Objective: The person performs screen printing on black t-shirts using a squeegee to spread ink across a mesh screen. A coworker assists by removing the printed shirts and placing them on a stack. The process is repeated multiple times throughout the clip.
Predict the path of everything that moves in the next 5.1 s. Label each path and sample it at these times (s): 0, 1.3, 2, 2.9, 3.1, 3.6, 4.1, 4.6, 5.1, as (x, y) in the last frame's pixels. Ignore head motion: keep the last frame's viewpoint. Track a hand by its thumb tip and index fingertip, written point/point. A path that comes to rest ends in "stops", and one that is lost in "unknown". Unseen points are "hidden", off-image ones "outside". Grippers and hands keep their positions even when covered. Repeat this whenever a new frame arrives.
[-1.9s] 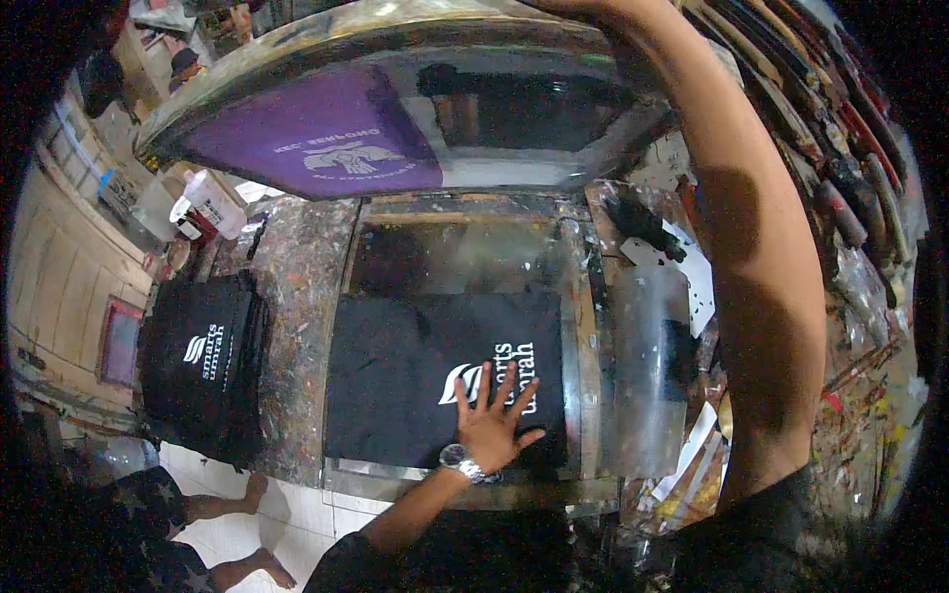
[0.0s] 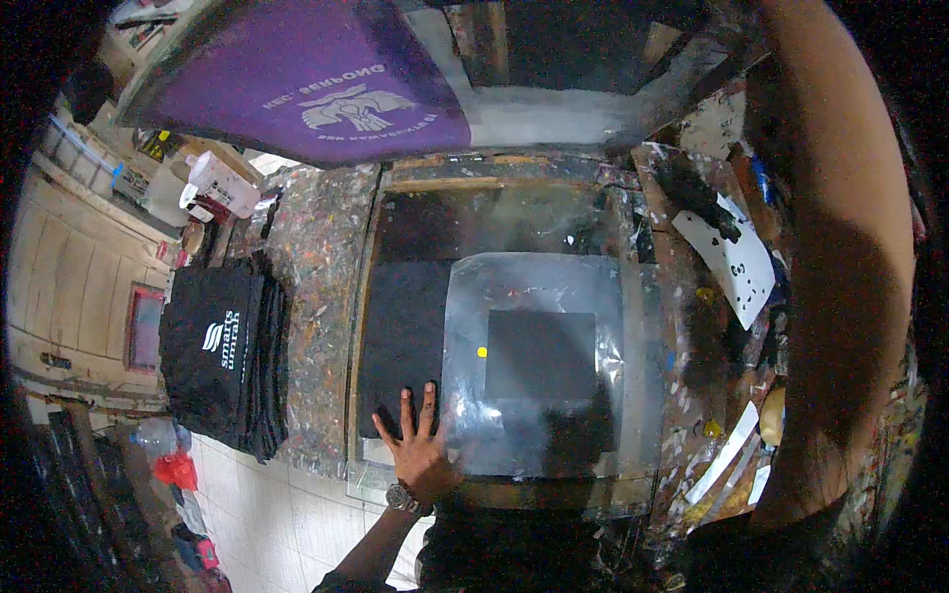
wooden screen printing frame with purple mesh: (452, 74) (471, 312) (464, 311) (471, 309) (466, 310) (471, 313) (455, 290) (475, 92) (447, 41)
wooden squeegee: hidden (519, 412) (543, 330) (538, 367) (546, 272) (541, 427) (558, 307) outside outside
black fabric piece with white logo: (482, 356) (512, 349) (512, 349) (512, 349) (512, 349) (512, 349) (512, 349) (440, 343) (205, 373)
left hand: (457, 442)/(446, 404) (402, 442)/(402, 443) (411, 443)/(408, 442) (407, 444)/(403, 442) (406, 447)/(401, 444) (397, 443)/(397, 448) (339, 373)/(329, 354) (301, 308)/(292, 309) (347, 131)/(189, 72)

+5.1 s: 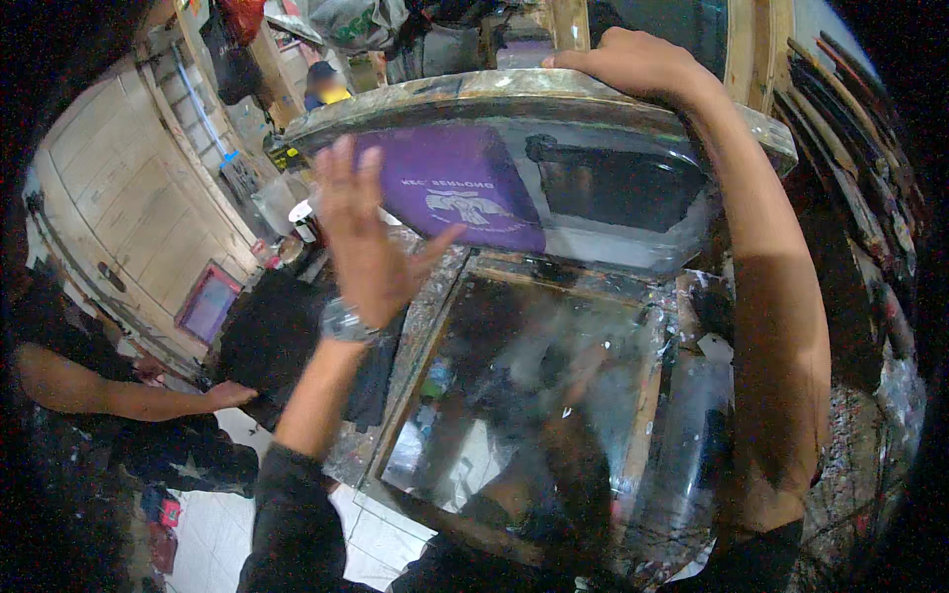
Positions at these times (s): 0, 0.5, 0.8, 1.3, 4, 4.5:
wooden screen printing frame with purple mesh: (531, 175) (525, 175) (516, 187) (526, 178) (537, 203) (499, 388)
wooden squeegee: (571, 56) (558, 67) (549, 73) (583, 86) hidden (524, 505)
clear plastic alignment sheet: (694, 437) (694, 437) (694, 437) hidden (620, 440) (684, 448)
black fabric piece with white logo: (278, 352) (278, 352) (278, 352) (270, 352) (509, 419) (509, 419)
left hand: (452, 224)/(368, 148) (544, 204)/(510, 113) (476, 391)/(474, 379) (309, 361)/(307, 355) (556, 493)/(567, 472) (413, 480)/(411, 480)
right hand: (553, 69)/(603, 74) (553, 78)/(597, 82) (555, 80)/(616, 98) (588, 82)/(639, 88) (546, 69)/(605, 117) (495, 528)/(518, 497)

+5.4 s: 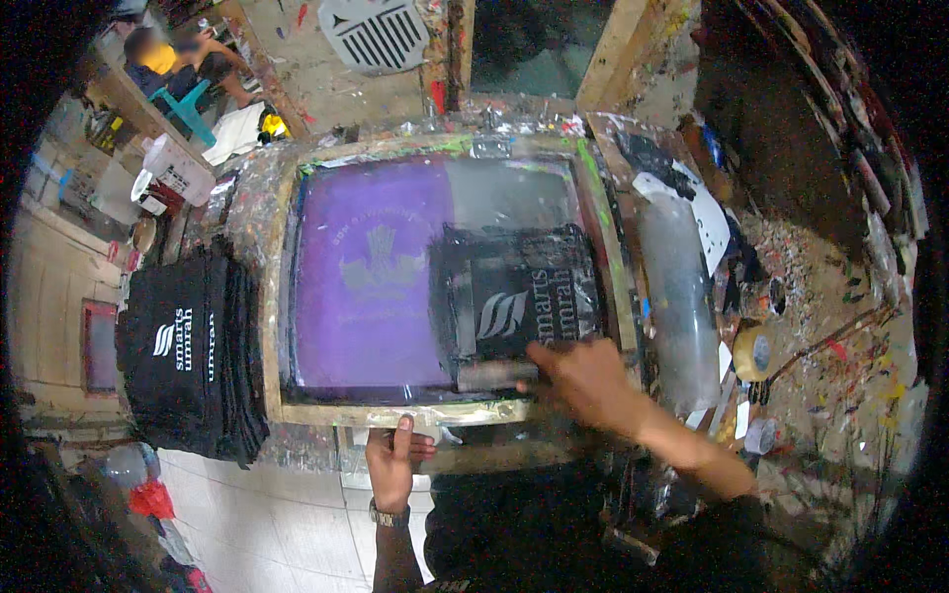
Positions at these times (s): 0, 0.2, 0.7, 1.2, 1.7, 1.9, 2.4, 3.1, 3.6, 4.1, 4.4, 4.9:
wooden screen printing frame with purple mesh: (442, 282) (450, 276) (444, 272) (448, 275) (447, 278) (447, 284) (461, 264) (546, 60) (433, 17) (469, 1) (447, 14) (442, 5)
wooden squeegee: (534, 372) (531, 368) (524, 326) (513, 340) (530, 273) (536, 365) (561, 383) outside outside outside outside outside
black fabric piece with white logo: (497, 314) (497, 314) hidden hidden hidden hidden hidden (468, 302) (222, 323) stops
left hand: (406, 417)/(405, 422) (410, 417)/(410, 422) (409, 415)/(409, 421) (407, 421)/(409, 427) (403, 426)/(407, 432) (400, 427)/(405, 436) (362, 426)/(373, 424) (341, 277)/(322, 276) (139, 286)/(78, 274) (528, 24)/outside (483, 31)/outside (216, 323)/(205, 322)
right hand: (530, 388)/(539, 359) (528, 374)/(524, 355) (512, 334)/(520, 295) (498, 358)/(504, 315) (504, 287)/(530, 256) (520, 377)/(537, 350) (511, 404)/(562, 372) outside outside outside outside outside

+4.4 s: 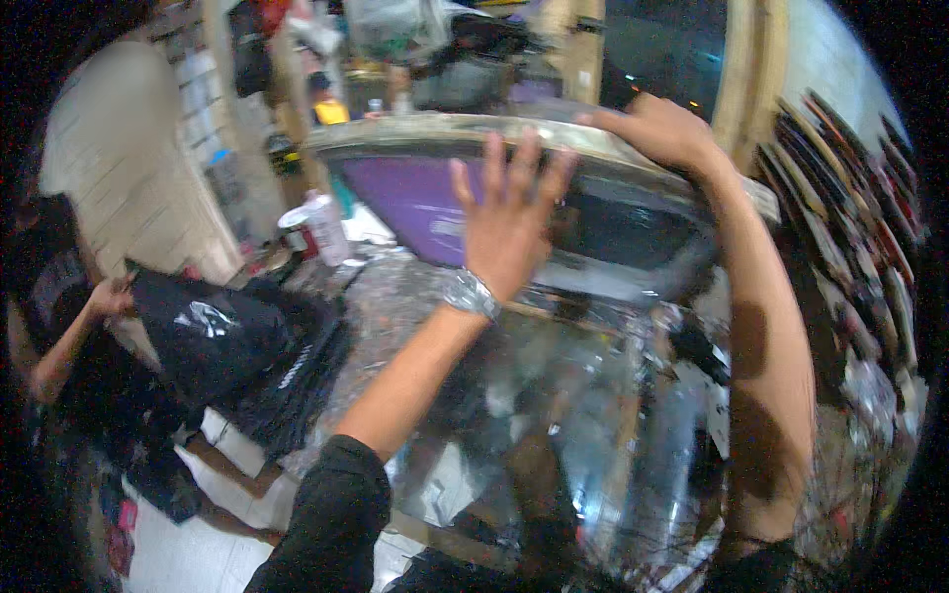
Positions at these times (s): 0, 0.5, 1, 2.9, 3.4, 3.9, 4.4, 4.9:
wooden screen printing frame with purple mesh: (541, 211) (542, 201) (560, 212) hidden (558, 240) (559, 227) (524, 235) (496, 399)
wooden squeegee: (578, 113) (597, 117) (630, 111) hidden hidden hidden (569, 152) (521, 517)
clear plastic alignment sheet: (675, 452) (675, 452) (675, 452) (675, 452) (675, 452) (675, 452) (600, 448) (662, 463)
black fabric piece with white logo: (297, 378) (250, 347) (348, 386) (490, 431) (495, 435) (493, 436) (521, 414) (521, 414)
left hand: (561, 229)/(571, 157) (299, 353)/(290, 346) (415, 421)/(418, 407) (485, 519)/(488, 481) (456, 514)/(462, 475) (451, 512)/(457, 480) (543, 480)/(551, 454) (406, 487)/(400, 491)
right hand: (591, 120)/(642, 134) (611, 120)/(659, 145) (625, 118)/(661, 139) unknown

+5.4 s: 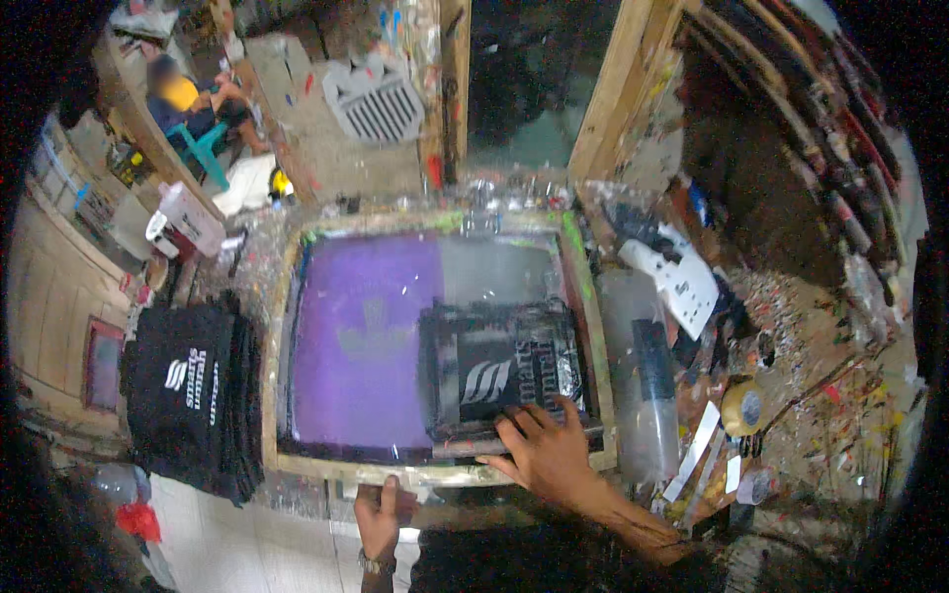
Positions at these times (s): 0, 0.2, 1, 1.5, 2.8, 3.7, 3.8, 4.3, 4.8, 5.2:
wooden screen printing frame with purple mesh: (434, 345) (435, 340) (438, 354) (484, 170) (429, 138) (434, 350) stops
wooden squeegee: (512, 440) (516, 410) (536, 457) (534, 48) hidden (511, 466) (509, 462) (514, 410) (518, 405) (508, 401)
clear plastic alignment sheet: (641, 371) (641, 371) (641, 371) (609, 368) (507, 387) (648, 357) stops
left hand: (387, 477)/(388, 481) (392, 466)/(397, 470) (344, 485)/(357, 491) (580, 494)/(589, 460) (464, 471)/(445, 442) (387, 483)/(385, 485) (388, 485)/(391, 491) (390, 475)/(395, 482) (392, 473)/(399, 480) (392, 471)/(400, 476)
right hand: (490, 461)/(503, 429) (498, 429)/(511, 403) (488, 476)/(541, 450) (471, 34)/(574, 62) outside (489, 497)/(505, 465) (492, 499)/(506, 467) (495, 431)/(516, 401) (519, 419)/(510, 406) (503, 410)/(512, 377)

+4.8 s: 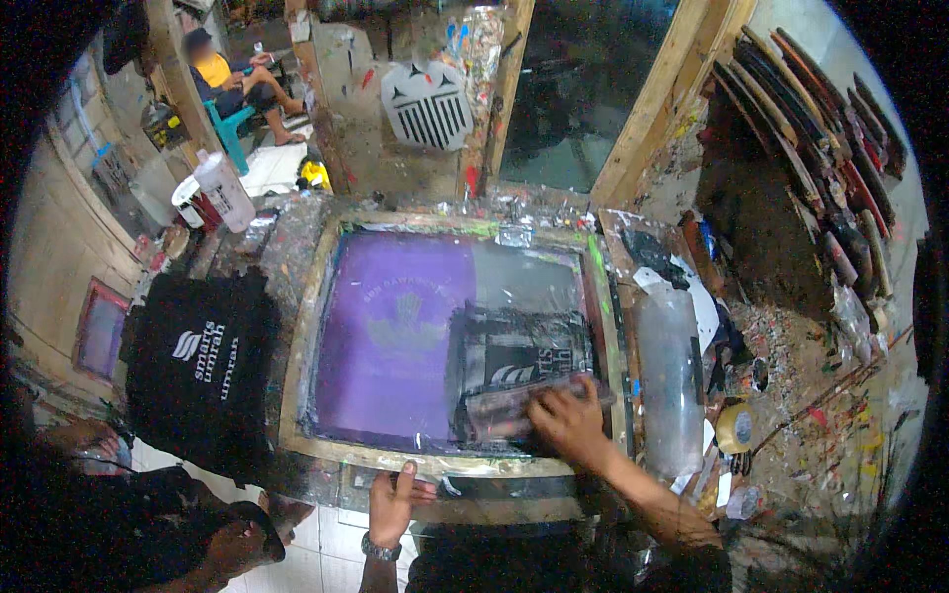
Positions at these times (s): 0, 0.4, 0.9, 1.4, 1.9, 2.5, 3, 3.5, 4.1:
wooden screen printing frame with purple mesh: (460, 344) (460, 342) (458, 345) (453, 349) (457, 341) (463, 346) (510, 297) (570, 171) (490, 121)
wooden squeegee: (537, 405) (528, 400) (528, 400) (531, 353) (535, 306) (535, 441) (613, 300) (616, 100) (558, 12)
black fabric piece with white logo: (504, 371) (504, 371) (504, 371) (504, 371) (504, 371) (504, 371) (504, 371) (472, 356) (254, 367)
left hand: (408, 463)/(411, 472) (409, 460)/(412, 467) (403, 469)/(406, 477) (400, 475)/(403, 486) (400, 465)/(403, 474) (404, 465)/(406, 472) (388, 374)/(359, 350) (357, 361)/(338, 350) (165, 304)/(153, 293)
right hand: (536, 418)/(530, 405) (522, 408)/(533, 378) (509, 420)/(515, 389) (512, 370)/(540, 350) (510, 325)/(533, 301) (509, 457)/(533, 435) (556, 316)/(626, 296) (579, 86)/(625, 101) (543, 11)/(585, 28)

